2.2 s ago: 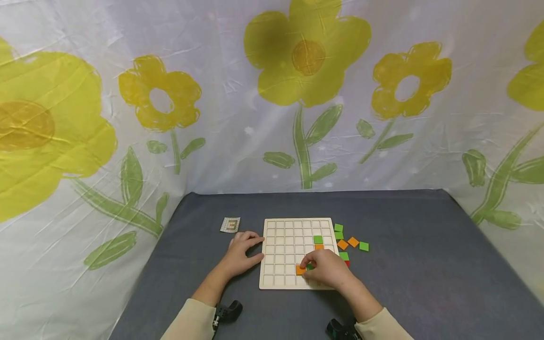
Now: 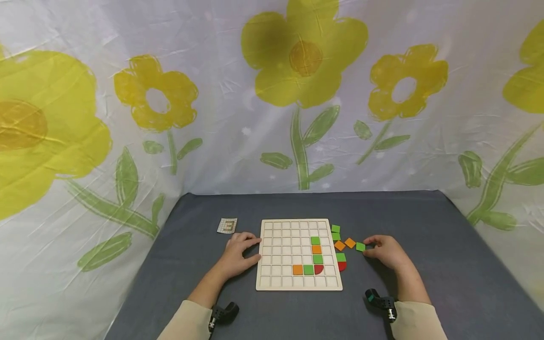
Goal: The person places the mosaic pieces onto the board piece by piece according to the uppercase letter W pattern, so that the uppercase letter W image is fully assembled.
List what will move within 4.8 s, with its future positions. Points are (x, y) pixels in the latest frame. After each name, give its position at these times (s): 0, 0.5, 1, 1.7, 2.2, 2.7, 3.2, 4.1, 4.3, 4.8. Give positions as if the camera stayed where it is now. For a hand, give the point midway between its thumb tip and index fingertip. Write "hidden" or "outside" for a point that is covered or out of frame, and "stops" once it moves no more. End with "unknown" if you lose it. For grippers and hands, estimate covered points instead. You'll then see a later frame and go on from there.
green square tile: (360, 246) (361, 241) (341, 237) (304, 254) (300, 261) stops
right hand: (356, 247) (356, 242) (335, 238) (299, 253) (294, 260) (292, 260) (292, 257) (318, 239) (331, 237) (346, 244)

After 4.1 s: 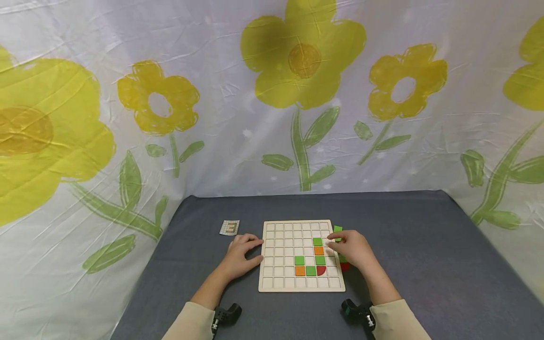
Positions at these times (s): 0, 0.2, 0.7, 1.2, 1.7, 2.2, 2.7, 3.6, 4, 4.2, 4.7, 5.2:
orange square tile: hidden hidden (352, 243) (353, 241) (336, 233) (307, 243) (301, 254) stops
right hand: (320, 240) (333, 238) (348, 244) (348, 243) (331, 233) (302, 242) (296, 252) (293, 248) (298, 245) (306, 239) (332, 232) (334, 229)

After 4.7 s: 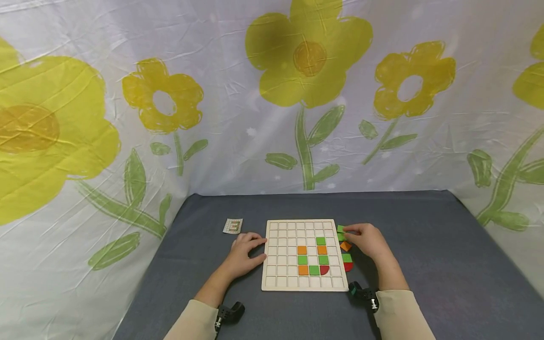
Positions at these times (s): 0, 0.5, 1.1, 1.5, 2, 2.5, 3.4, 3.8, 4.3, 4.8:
green square tile: (340, 229) (342, 229) (349, 231) (347, 230) (347, 232) (350, 236) (341, 238) (320, 246) (296, 266) (291, 275)
right hand: (336, 231) (338, 229) (347, 232) (345, 232) (344, 232) (346, 236) (336, 239) (317, 247) (293, 265) (288, 274)

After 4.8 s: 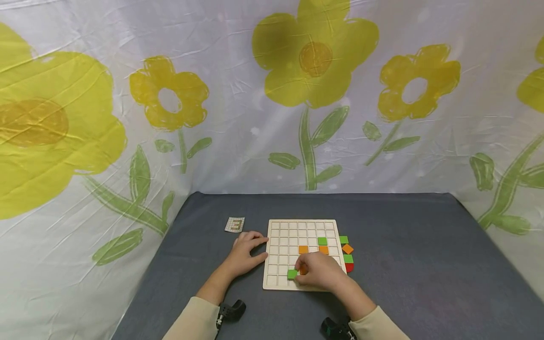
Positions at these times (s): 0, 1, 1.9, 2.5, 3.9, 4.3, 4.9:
red quarter-circle tile: (349, 267) (349, 267) (349, 267) hidden (349, 266) (351, 258) (351, 254)
green square tile: (348, 259) (348, 259) (348, 259) hidden (349, 254) (358, 252) hidden
orange square tile: (348, 249) (348, 249) (348, 249) (348, 249) (350, 245) (350, 240) (351, 238)
right hand: (290, 273) (287, 273) (288, 269) (298, 256) (342, 266) (343, 259) (343, 255)

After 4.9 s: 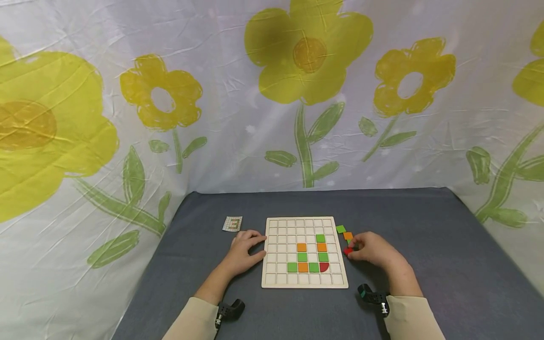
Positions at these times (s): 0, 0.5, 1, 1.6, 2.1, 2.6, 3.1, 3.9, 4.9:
red quarter-circle tile: (348, 251) (332, 246) (305, 255) (284, 260) (280, 268) stops
right hand: (341, 252) (326, 247) (299, 257) (279, 262) (275, 269) (276, 267) (275, 265) (307, 236) (346, 243)

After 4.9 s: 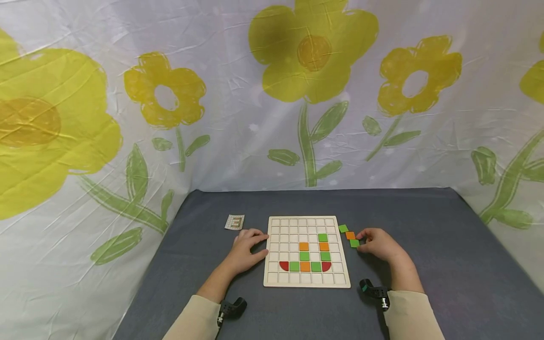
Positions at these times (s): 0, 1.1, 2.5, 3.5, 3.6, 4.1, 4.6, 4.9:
green square tile: (354, 244) (331, 233) (285, 257) stops
right hand: (349, 243) (326, 233) (281, 255) (283, 253) (284, 252) (283, 254) (298, 238) (318, 229)

